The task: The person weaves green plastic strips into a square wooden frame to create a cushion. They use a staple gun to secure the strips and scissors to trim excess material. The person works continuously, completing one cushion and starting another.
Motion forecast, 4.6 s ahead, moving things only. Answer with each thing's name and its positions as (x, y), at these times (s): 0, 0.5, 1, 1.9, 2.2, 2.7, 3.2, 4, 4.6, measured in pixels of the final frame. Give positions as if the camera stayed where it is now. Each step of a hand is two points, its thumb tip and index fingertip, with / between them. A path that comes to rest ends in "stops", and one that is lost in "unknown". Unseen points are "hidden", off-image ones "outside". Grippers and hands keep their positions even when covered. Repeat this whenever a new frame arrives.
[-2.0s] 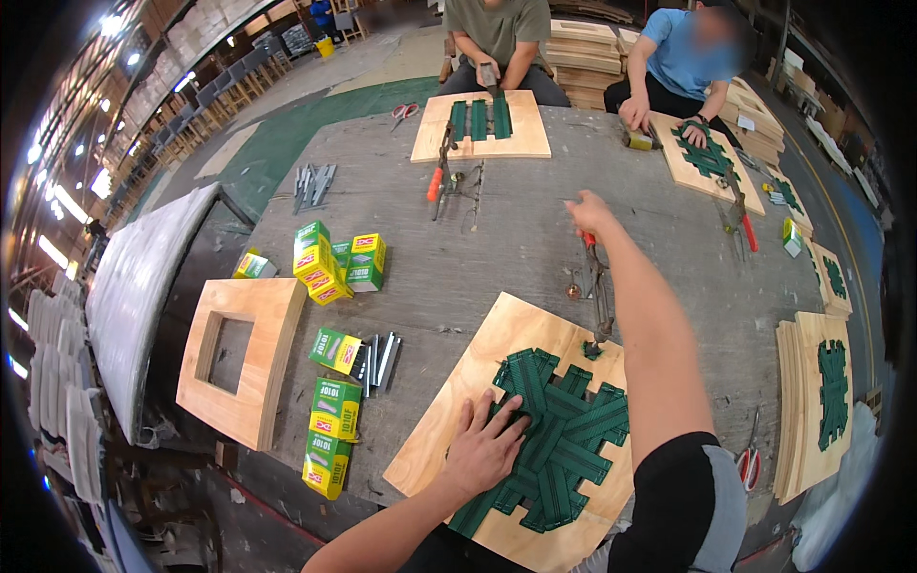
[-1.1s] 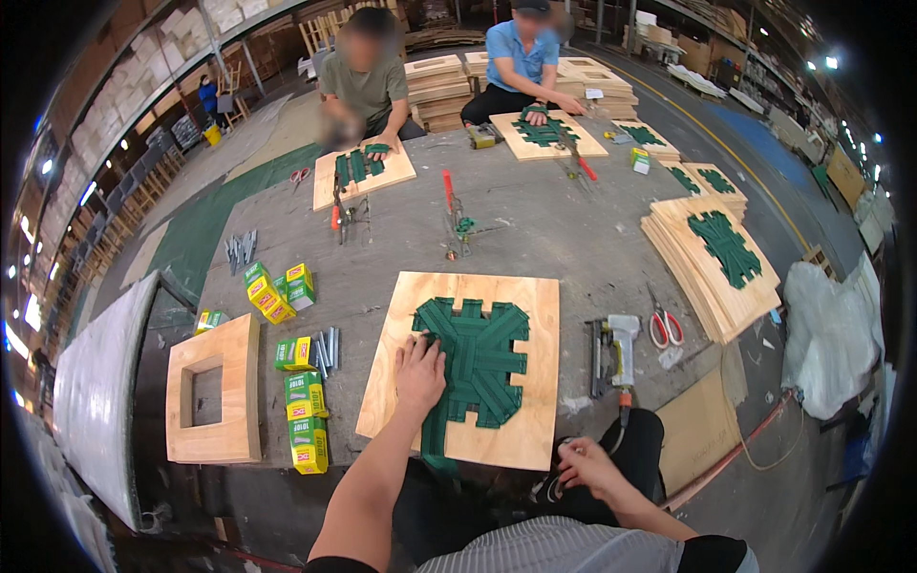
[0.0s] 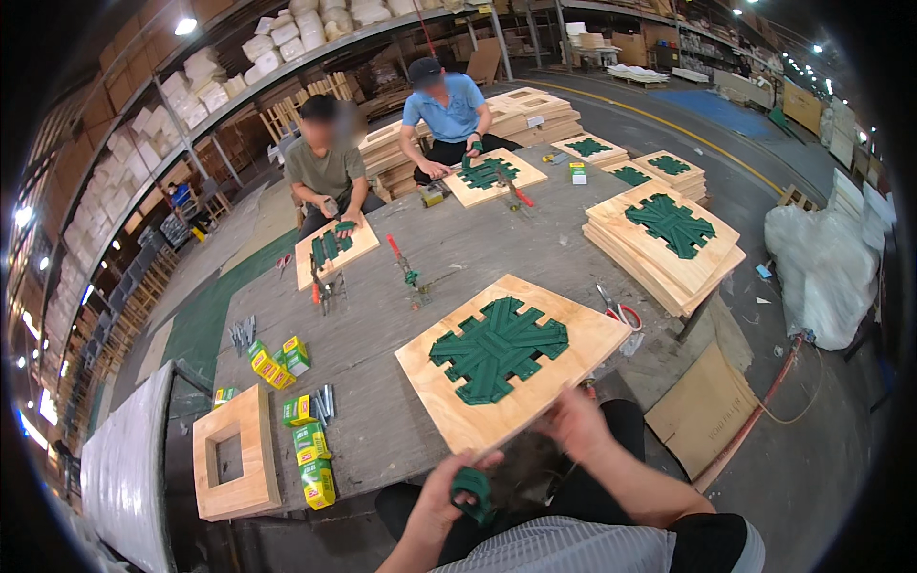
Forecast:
wooden panel with woven green webbing: (502, 351) (575, 319) (671, 213) (671, 222) (670, 221) (657, 224) stops
green webbing strap: (471, 493) (486, 503) (488, 499) (511, 489) (501, 488) (478, 479) (443, 440) (434, 450) (427, 453)
bare square wooden frame: (229, 457) (229, 457) (229, 457) (229, 457) (229, 457) (229, 457) (229, 457) (227, 455) (182, 483)
left hand: (464, 451)/(483, 455) (489, 464)/(505, 466) (479, 469)/(494, 471) (497, 458)/(508, 462) (491, 462)/(502, 465) (459, 436)/(466, 432) (435, 446)/(409, 421) (280, 456)/(243, 446) (193, 512)/(181, 498)
right hand: (566, 383)/(549, 385) (621, 389)/(614, 374) (694, 256)/(690, 250) (697, 281)/(694, 287) (693, 278)/(697, 287) (680, 262)/(683, 265) (454, 438)/(453, 450) (429, 447)/(439, 443) (426, 449)/(441, 446)

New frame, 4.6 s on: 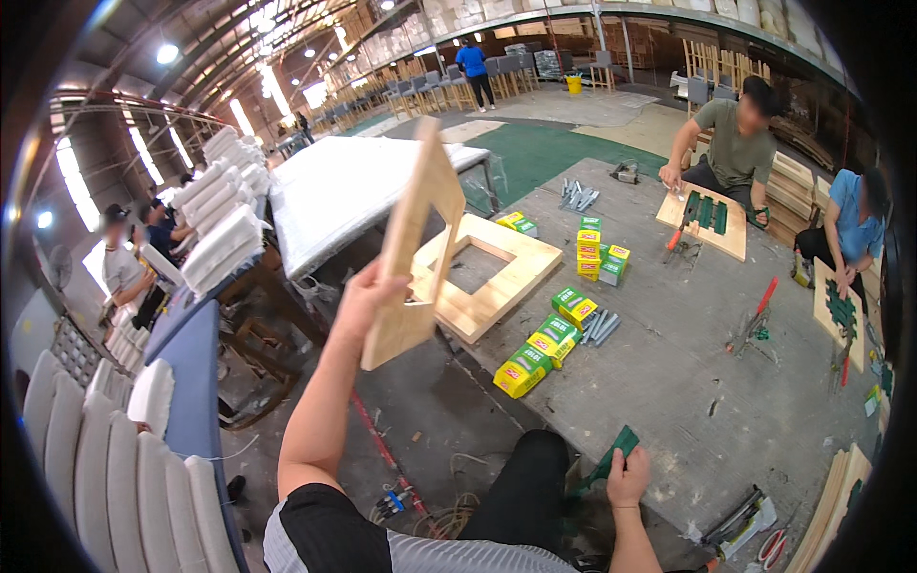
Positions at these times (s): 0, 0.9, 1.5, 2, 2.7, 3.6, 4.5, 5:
green webbing strap: (613, 456) (652, 503) (643, 559) (608, 568) (606, 558) (608, 547) (604, 462) (603, 466)
bare square wooden frame: (420, 251) (608, 284) (733, 438) (688, 439) (684, 444) (764, 469) (685, 447) (684, 454)
left hand: (406, 284)/(405, 260) (438, 377)/(510, 313) (626, 491)/(687, 469) (599, 497)/(646, 492) (589, 501)/(634, 500) outside (635, 400)/(640, 384) (627, 420)/(639, 399)
right hand: (616, 451)/(624, 462) (661, 497)/(665, 483) (652, 555)/(655, 543) (605, 564)/(606, 553) (602, 555)/(601, 544) (598, 549)/(597, 539) (702, 458)/(711, 441) (758, 269)/(768, 260)

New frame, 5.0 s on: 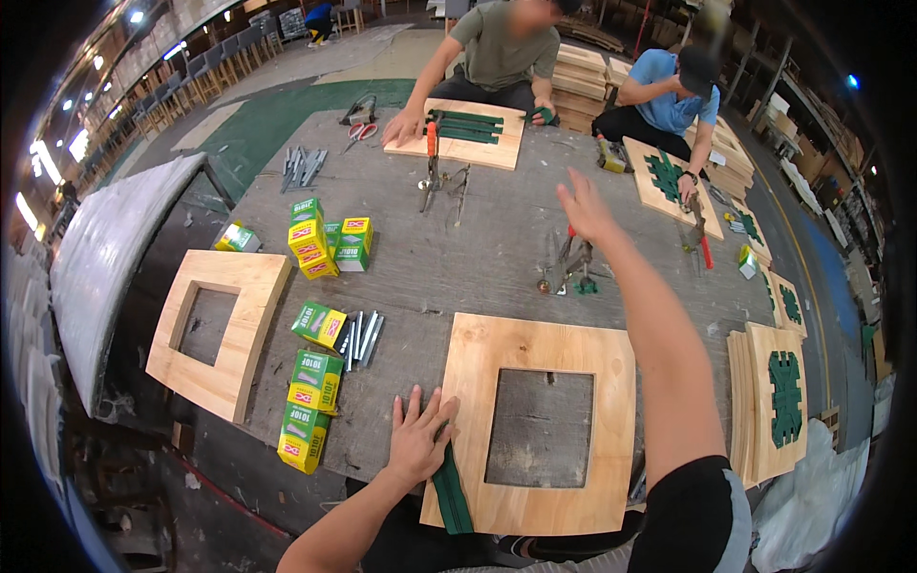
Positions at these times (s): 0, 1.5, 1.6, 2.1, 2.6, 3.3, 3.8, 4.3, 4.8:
green webbing strap: (451, 490) (467, 529) (482, 551) (529, 514) (503, 549) (512, 534) (509, 546) stops
left hand: (451, 428)/(453, 399) (490, 502)/(509, 479) (517, 528)/(537, 502) (552, 537)/(557, 477) (507, 534)/(529, 508) (513, 529)/(512, 485) (512, 532)/(512, 492) (508, 535)/(514, 510) (507, 525)/(511, 518)
right hand: (558, 184)/(571, 166) (527, 537)/(528, 519) (510, 538)/(512, 513) (487, 544)/(496, 505) (486, 550)/(519, 522) (518, 538)/(519, 520) (525, 539)/(532, 532) (529, 535)/(532, 528) (526, 525)/(530, 520)

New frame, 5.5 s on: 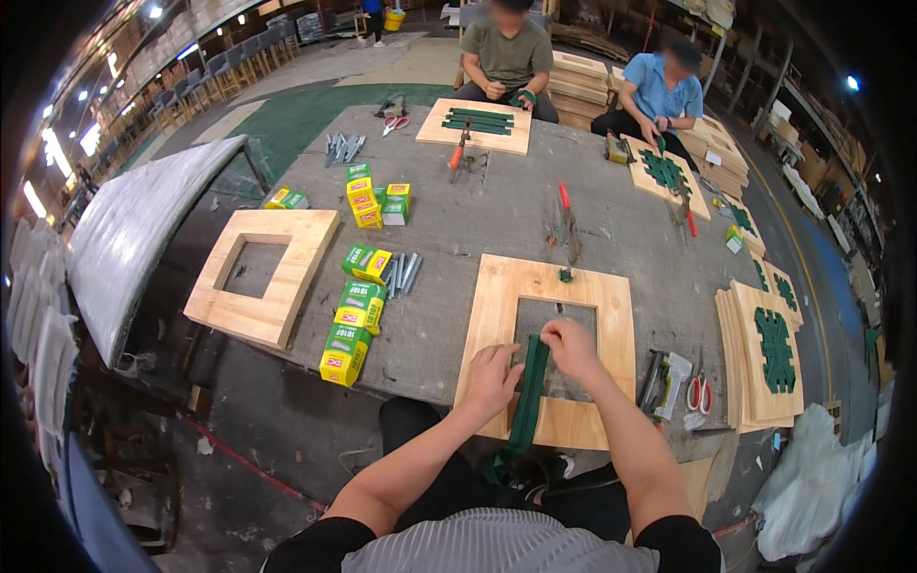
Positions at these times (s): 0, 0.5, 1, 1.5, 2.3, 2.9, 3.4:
green webbing strap: (529, 394) (530, 367) (529, 367) (529, 367) (527, 368) (533, 371) (534, 371)
pneumatic staple gun: (665, 385) (665, 385) (665, 385) (665, 385) (676, 384) (568, 305) (554, 301)
left hand: (520, 367)/(518, 349) (515, 373)/(514, 356) (528, 333)/(527, 314) (531, 313)/(531, 292) stops
right hand: (544, 337)/(545, 335) (536, 290)/(539, 289) (535, 287)/(539, 286) (543, 285)/(546, 283) (674, 383)/(684, 377) (564, 293)/(567, 293) (544, 293)/(550, 294)

